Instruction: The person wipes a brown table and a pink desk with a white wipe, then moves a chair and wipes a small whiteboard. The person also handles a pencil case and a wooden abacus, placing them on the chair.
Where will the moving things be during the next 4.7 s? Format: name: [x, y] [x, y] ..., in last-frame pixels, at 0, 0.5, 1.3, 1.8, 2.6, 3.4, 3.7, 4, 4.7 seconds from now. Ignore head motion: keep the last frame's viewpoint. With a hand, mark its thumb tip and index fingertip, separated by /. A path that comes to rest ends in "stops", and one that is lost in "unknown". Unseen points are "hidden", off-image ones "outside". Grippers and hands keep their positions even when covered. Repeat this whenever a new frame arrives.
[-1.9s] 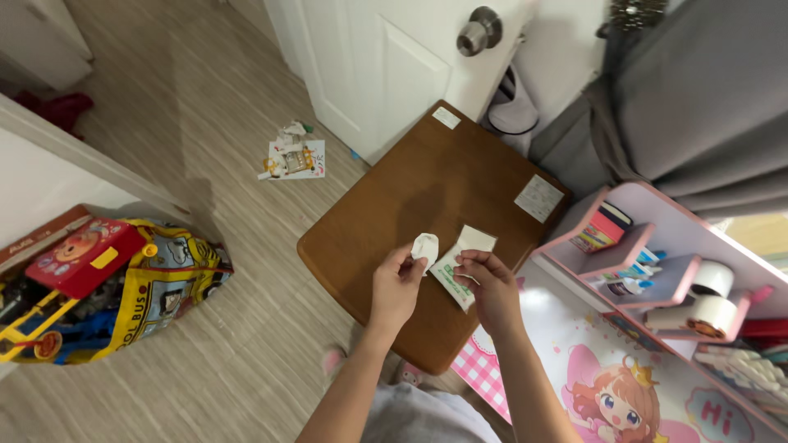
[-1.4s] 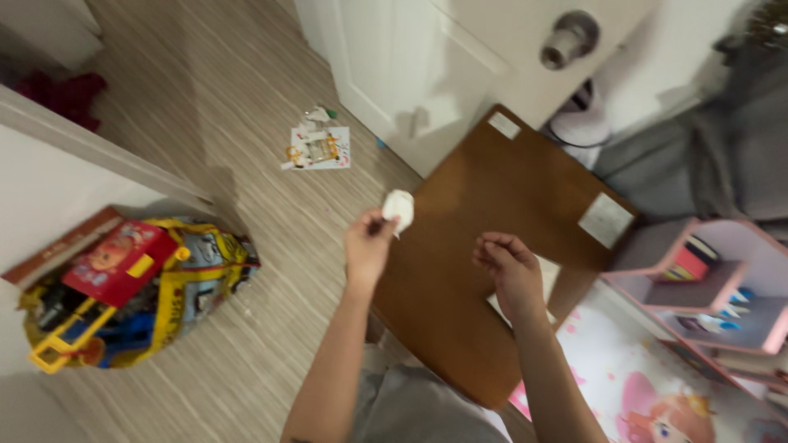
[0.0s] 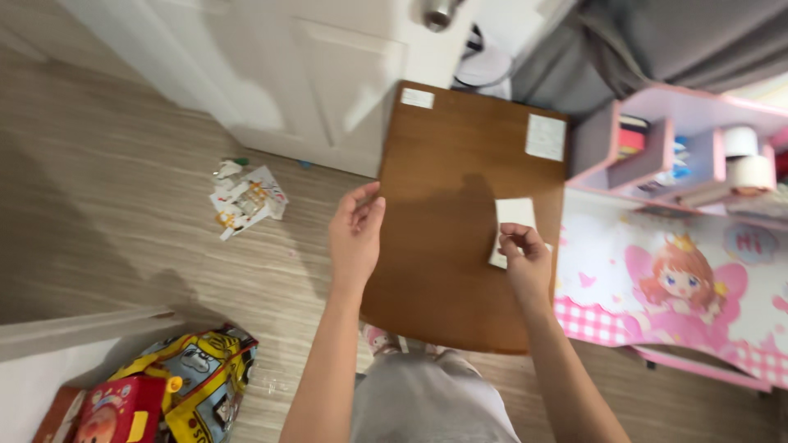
green-printed wipe packet: [502, 252] [518, 251] [575, 267] [621, 276] [489, 255] [449, 227] [450, 221] [463, 224] [567, 245]
plain white tissue pack: [515, 214] [515, 214] [515, 214] [515, 214] [515, 214] [508, 221] [505, 224] [503, 230] [659, 268]
white wipe sheet: hidden hidden hidden hidden [688, 312] [518, 295] [511, 296] [509, 298] [666, 348]
left hand: [379, 203]/[376, 189] [454, 242]/[450, 230] [586, 276]/[562, 245] [677, 284]/[659, 248] [514, 239]/[508, 218] [470, 197]/[466, 187] [471, 189]/[469, 183] [488, 193]/[484, 187] [594, 225]/[599, 230]
right hand: [505, 236]/[503, 230] [524, 262]/[543, 238] [608, 283]/[603, 266] [676, 297]/[691, 277] [775, 293]/[770, 287] [518, 238]/[544, 224] [514, 240]/[539, 232] [516, 248]/[528, 243] [700, 299]/[692, 279]

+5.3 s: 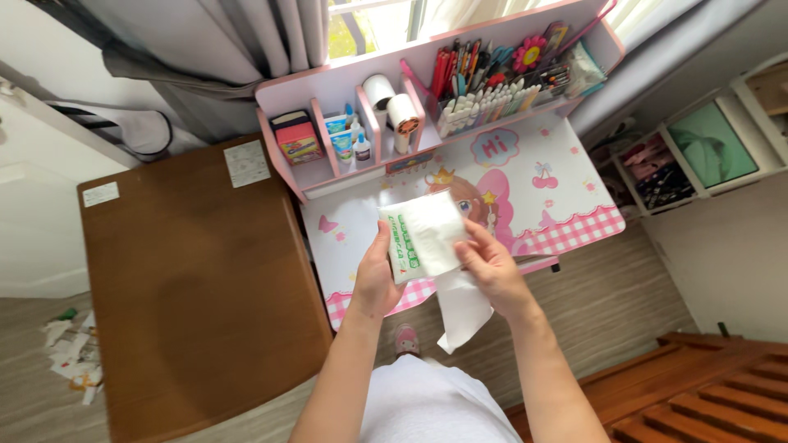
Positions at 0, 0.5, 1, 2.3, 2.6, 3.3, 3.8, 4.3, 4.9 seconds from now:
plain white tissue pack: [435, 231] [437, 229] [397, 216] [437, 161] [438, 158] [434, 131] [433, 130] [431, 133] [438, 127]
white wipe sheet: [462, 308] [465, 303] [428, 303] [437, 222] [443, 215] [434, 185] [435, 192] [431, 193] [435, 187]
left hand: [381, 223]/[411, 214] [418, 223]/[427, 212] [386, 215]/[390, 200] [382, 166]/[384, 159] [382, 160]/[386, 155] [380, 159]/[388, 158] [377, 162]/[386, 161] [386, 166]/[393, 166] [382, 168]/[389, 168]
right hand: [460, 244]/[452, 220] [449, 246]/[455, 218] [429, 236]/[423, 233] [445, 177]/[440, 178] [450, 174]/[448, 176] [440, 148]/[445, 149] [436, 148]/[445, 153] [434, 158]/[436, 162] [443, 152]/[444, 155]

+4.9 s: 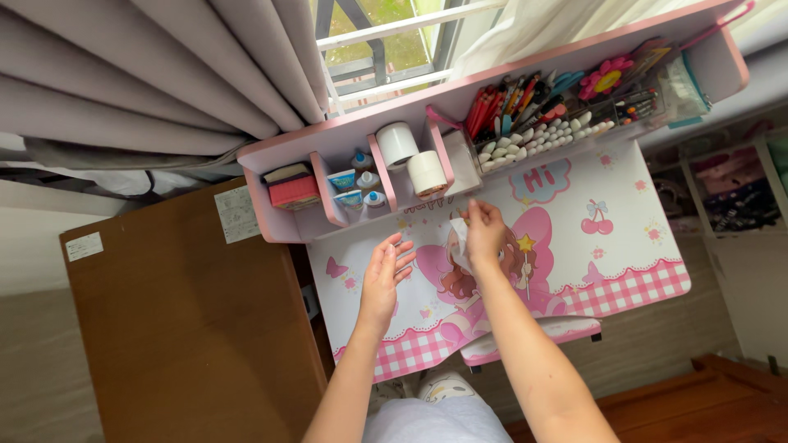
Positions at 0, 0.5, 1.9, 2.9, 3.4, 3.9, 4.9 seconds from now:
white wipe sheet: [459, 242] [425, 325] outside outside outside outside [248, 415]
left hand: [388, 248]/[400, 236] [380, 288]/[393, 268] outside outside outside outside outside/[226, 400]
right hand: [472, 201]/[474, 201] [443, 280]/[436, 274] outside/[467, 425] outside outside outside/[299, 415] [249, 425]/[237, 398]

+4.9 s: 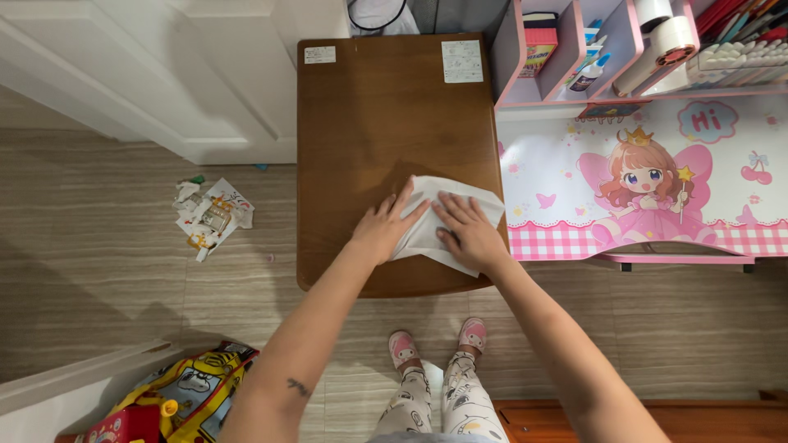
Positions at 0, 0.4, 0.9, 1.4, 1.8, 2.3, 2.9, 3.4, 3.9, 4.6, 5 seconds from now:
white wipe sheet: [443, 221] [452, 214] [450, 218] [453, 213] [452, 213] [452, 214] [452, 219] [450, 185] [456, 111] [457, 65] [403, 70]
left hand: [384, 237]/[428, 202] [422, 252]/[440, 222] [414, 270]/[428, 262] [423, 244]/[445, 219] [406, 244]/[418, 239] [436, 222]/[434, 203] [443, 259]/[416, 209] [424, 202]/[388, 165] [386, 113]/[356, 88] [361, 86]/[334, 63] [336, 87]/[320, 69]
right hand: [440, 233]/[435, 205] [451, 230]/[454, 200] [477, 238]/[461, 203] [462, 228]/[460, 201] [462, 228]/[459, 201] [449, 233]/[463, 198] [431, 227]/[439, 196] [418, 193]/[447, 154] [429, 107]/[459, 72] [435, 62]/[465, 26] [376, 76]/[396, 39]

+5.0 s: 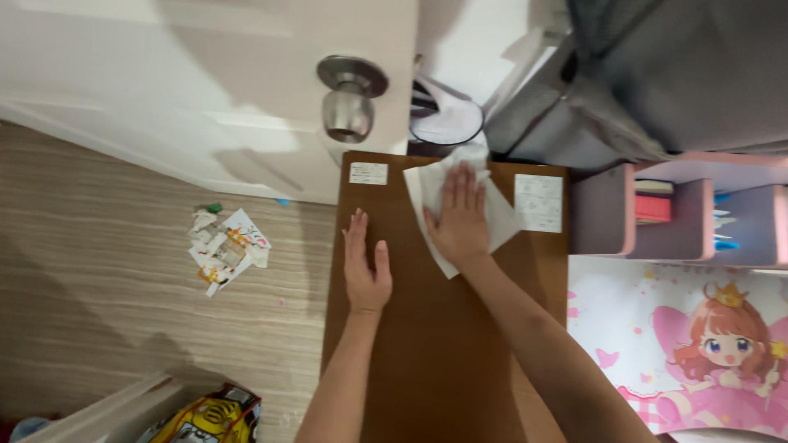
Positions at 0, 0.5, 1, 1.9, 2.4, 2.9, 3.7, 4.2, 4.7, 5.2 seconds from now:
white wipe sheet: [459, 207] [379, 200] [366, 194] [515, 211] [527, 228] [388, 248] [326, 324] [370, 312] [366, 287] [339, 286]
left hand: [381, 243]/[363, 215] [367, 246]/[347, 217] [367, 242]/[342, 215] [369, 247]/[348, 219] [365, 244]/[346, 216] [313, 267]/[312, 240] [280, 326]/[279, 298] [360, 351]/[362, 330] [359, 353]/[359, 325] [325, 346]/[311, 316]
right hand: [426, 208]/[456, 169] [345, 209]/[363, 166] [331, 208]/[330, 181] [483, 200]/[506, 165] [495, 220]/[532, 192] [353, 248]/[383, 211] [304, 315]/[298, 282] [385, 301]/[392, 280] [364, 318]/[354, 289] [335, 312]/[322, 283]

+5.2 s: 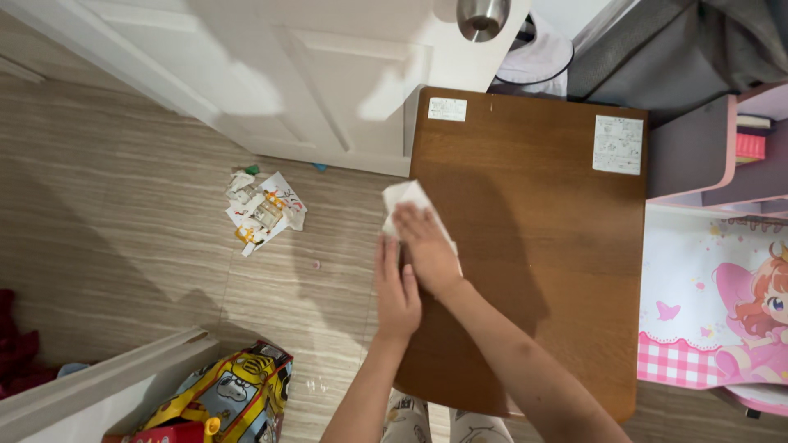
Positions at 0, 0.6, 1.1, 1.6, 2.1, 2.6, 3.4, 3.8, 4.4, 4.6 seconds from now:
white wipe sheet: [414, 215] [491, 172] [628, 175] [566, 227] [419, 243] [413, 284] [610, 263] [620, 271] [478, 325] [445, 329]
left hand: [407, 267]/[392, 238] [435, 224]/[421, 196] [439, 226]/[430, 200] [418, 230]/[412, 205] [346, 259]/[346, 231] [369, 278]/[368, 249] [445, 313]/[435, 285] [431, 313]/[422, 283] [345, 372]/[361, 340] [316, 386]/[336, 353]
right hand: [408, 241]/[397, 212] [466, 197]/[483, 159] [596, 189]/[626, 158] [527, 233]/[564, 208] [382, 266]/[412, 227] [387, 321]/[385, 278] [571, 292]/[603, 252] [581, 286]/[621, 257] [431, 341]/[474, 310] [397, 351]/[439, 315]

